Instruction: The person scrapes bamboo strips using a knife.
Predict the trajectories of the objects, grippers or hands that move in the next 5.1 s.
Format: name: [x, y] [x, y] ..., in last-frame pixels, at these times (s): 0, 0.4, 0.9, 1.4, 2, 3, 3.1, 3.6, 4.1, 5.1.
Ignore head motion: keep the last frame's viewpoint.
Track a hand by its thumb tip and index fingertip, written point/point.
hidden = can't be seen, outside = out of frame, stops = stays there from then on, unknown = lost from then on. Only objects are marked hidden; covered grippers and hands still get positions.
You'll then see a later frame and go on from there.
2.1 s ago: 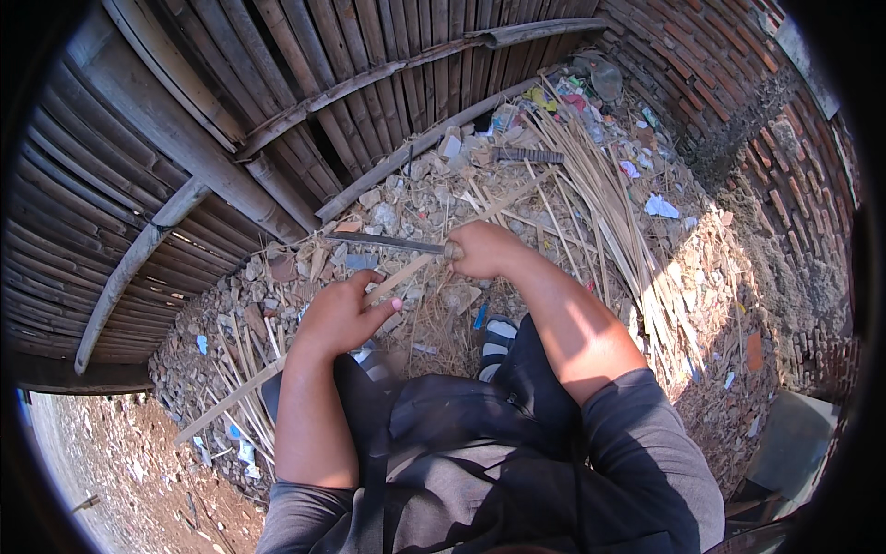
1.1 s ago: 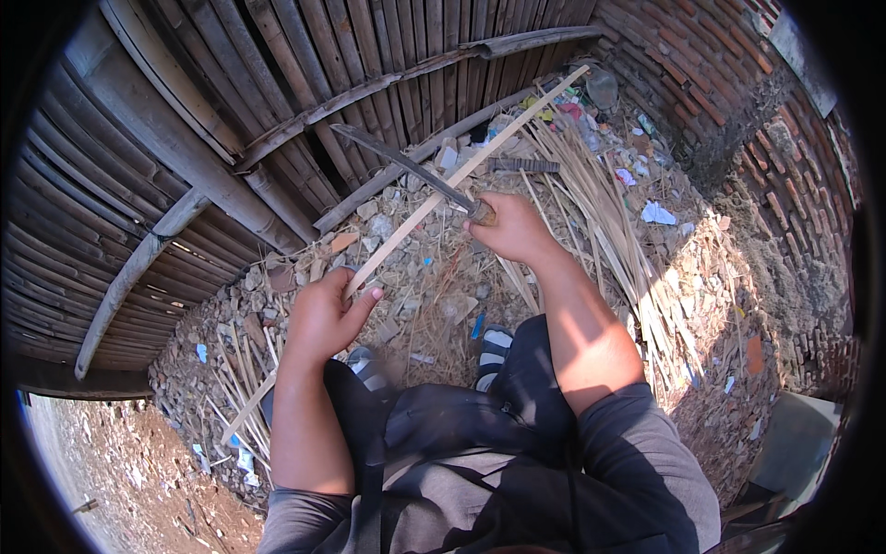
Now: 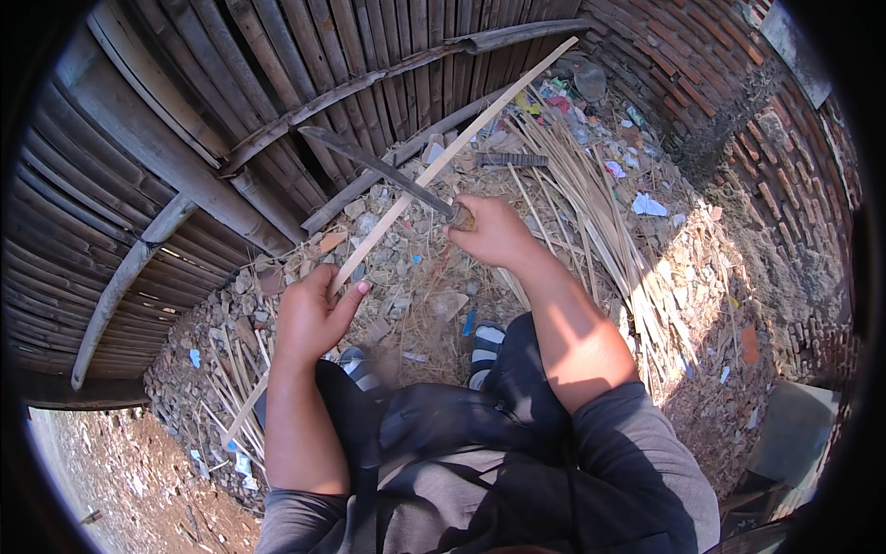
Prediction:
long knife with wooden handle: [392, 175] [436, 137] [402, 166] [363, 225] [371, 207] [373, 208] [373, 207] [375, 213] [376, 217] [375, 222]
long pale bamboo strip: [389, 219] [390, 220] [386, 221] [390, 222] [386, 228] [387, 233] [387, 232] [386, 236] [385, 239] [384, 246]
right hand: [449, 231]/[453, 207] [465, 208]/[472, 185] [456, 227]/[461, 205] [443, 252]/[439, 229] [443, 243]/[443, 221] [442, 247]/[446, 226] [442, 246]/[446, 226] [440, 249]/[445, 227] [441, 250]/[445, 230] [440, 254]/[445, 236]

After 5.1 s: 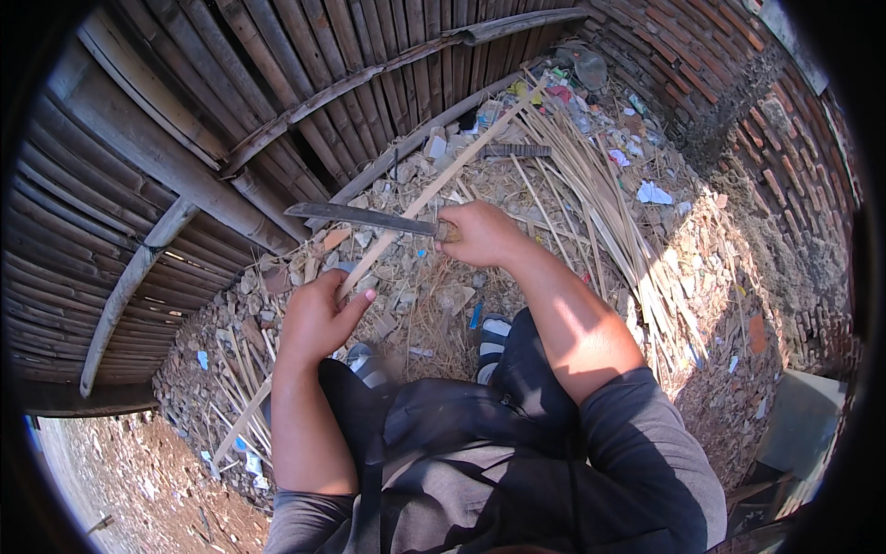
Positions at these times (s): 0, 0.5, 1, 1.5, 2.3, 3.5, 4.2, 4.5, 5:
long knife with wooden handle: [374, 219] [374, 225] [375, 233] [375, 237] [377, 239] [380, 225] [397, 177] stops
long pale bamboo strip: [383, 242] [386, 254] [381, 267] [380, 271] [381, 272] [387, 253] [387, 230] stops
right hand: [441, 248]/[446, 230] [444, 254]/[437, 230] [440, 258]/[437, 236] [441, 262]/[439, 241] [440, 264]/[439, 243] [452, 249]/[453, 227] [458, 231]/[461, 206] stops

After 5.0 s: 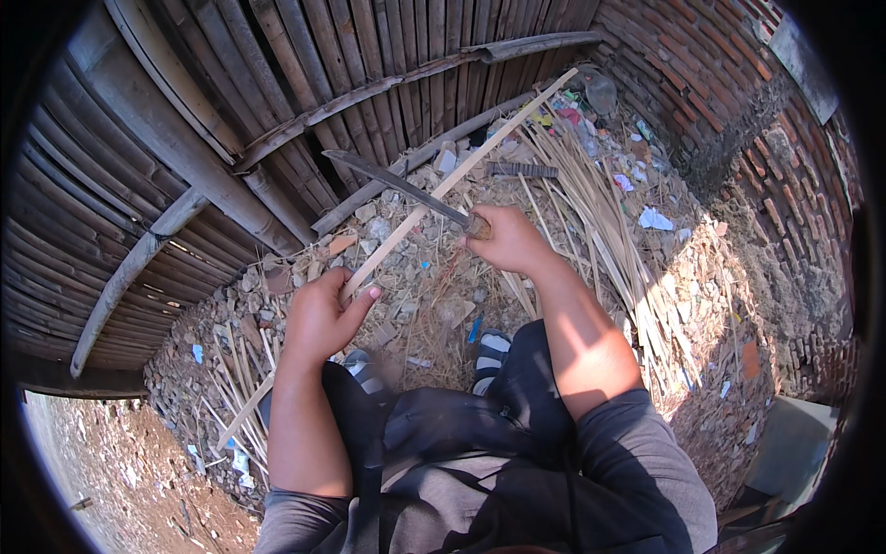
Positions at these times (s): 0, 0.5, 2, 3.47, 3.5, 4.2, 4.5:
long knife with wooden handle: [408, 188] [391, 208] [383, 241] [382, 248] [382, 248] [383, 264] [383, 270]
long pale bamboo strip: [396, 237] [391, 246] [382, 284] [377, 291] [377, 291] [377, 299] [376, 305]
left hand: [374, 295]/[351, 288] [374, 295]/[351, 291] [389, 309]/[362, 303] [391, 315]/[364, 303] [391, 315]/[364, 304] [395, 321]/[367, 307] [395, 322]/[369, 309]
right hand: [462, 245]/[470, 225] [452, 255]/[456, 231] [446, 272]/[450, 251] [448, 276]/[449, 256] [448, 277]/[449, 256] [444, 287]/[444, 265] [443, 291]/[444, 268]

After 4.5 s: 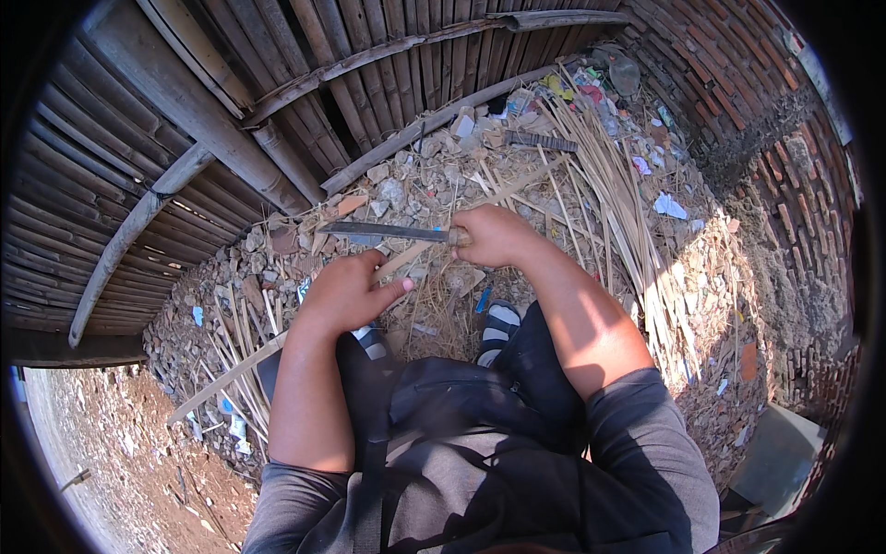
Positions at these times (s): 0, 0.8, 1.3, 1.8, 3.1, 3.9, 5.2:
long knife with wooden handle: [396, 231] [396, 241] [397, 241] [400, 241] [454, 135] [388, 197] [418, 162]
long pale bamboo strip: [388, 267] [389, 275] [392, 275] [389, 277] [413, 212] [414, 202] [412, 211]
left hand: [408, 287]/[380, 271] [410, 293]/[384, 272] [412, 295]/[385, 270] [413, 296]/[385, 266] [397, 260]/[369, 253] stops
right hand: [458, 257]/[459, 233] [457, 267]/[457, 242] [456, 268]/[458, 245] [454, 268]/[459, 244] [495, 199]/[503, 180] [464, 229]/[470, 205] [472, 216]/[480, 195]

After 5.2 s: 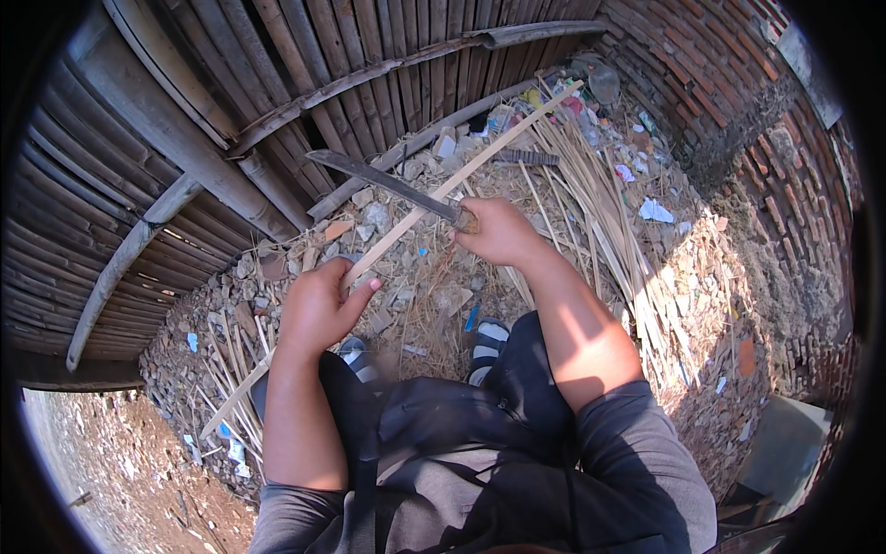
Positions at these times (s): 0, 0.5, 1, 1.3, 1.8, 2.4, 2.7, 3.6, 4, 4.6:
long knife with wooden handle: [397, 187] [401, 180] [376, 223] [377, 221] [377, 232] [379, 234] [380, 236] [379, 243] [379, 243] [391, 214]
long pale bamboo strip: [392, 237] [394, 234] [384, 256] [384, 256] [377, 269] [376, 272] [376, 274] [374, 280] [375, 281] [380, 263]
left hand: [376, 284]/[351, 281] [378, 284]/[351, 280] [378, 289]/[351, 286] [380, 292]/[356, 286] [382, 296]/[354, 291] [382, 297]/[354, 295] [383, 298]/[354, 296] [386, 305]/[357, 296] [385, 303]/[354, 299] [380, 294]/[352, 289]
right hand: [452, 238]/[460, 216] [455, 234]/[464, 213] [441, 255]/[444, 231] [441, 256]/[444, 233] [439, 264]/[440, 240] [439, 265]/[442, 243] [440, 266]/[443, 244] [441, 271]/[443, 249] [440, 271]/[442, 249] [450, 256]/[455, 229]

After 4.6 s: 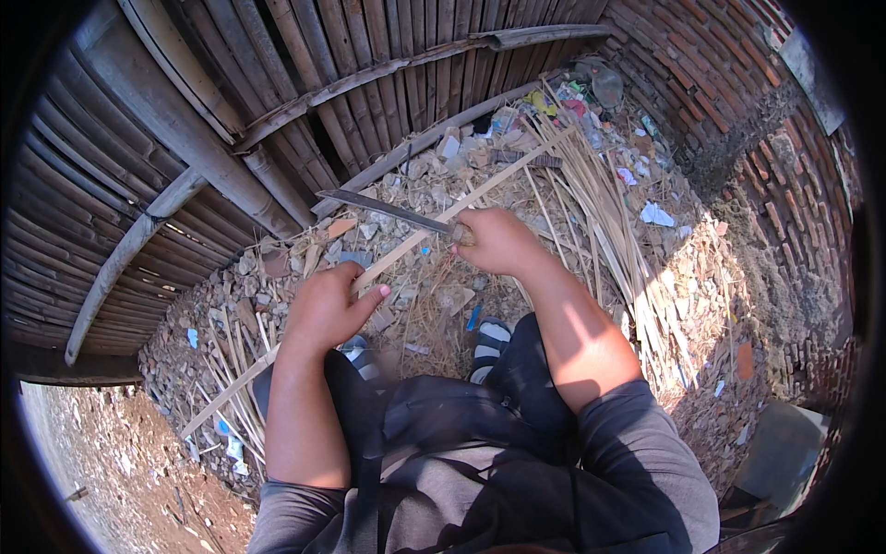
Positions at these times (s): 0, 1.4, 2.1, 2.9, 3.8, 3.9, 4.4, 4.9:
long knife with wooden handle: [397, 212] [391, 190] [384, 209] [409, 174] [385, 216] stops
long pale bamboo strip: [386, 260] [396, 221] [395, 230] [395, 222] [394, 241] stops
left hand: [386, 291]/[357, 287] [377, 274]/[353, 265] [381, 276]/[357, 270] [379, 276]/[355, 266] [385, 282]/[361, 270] stops
right hand: [455, 255]/[460, 229] [457, 243]/[464, 223] [452, 246]/[457, 225] [461, 233]/[465, 211] [448, 251]/[455, 230] stops

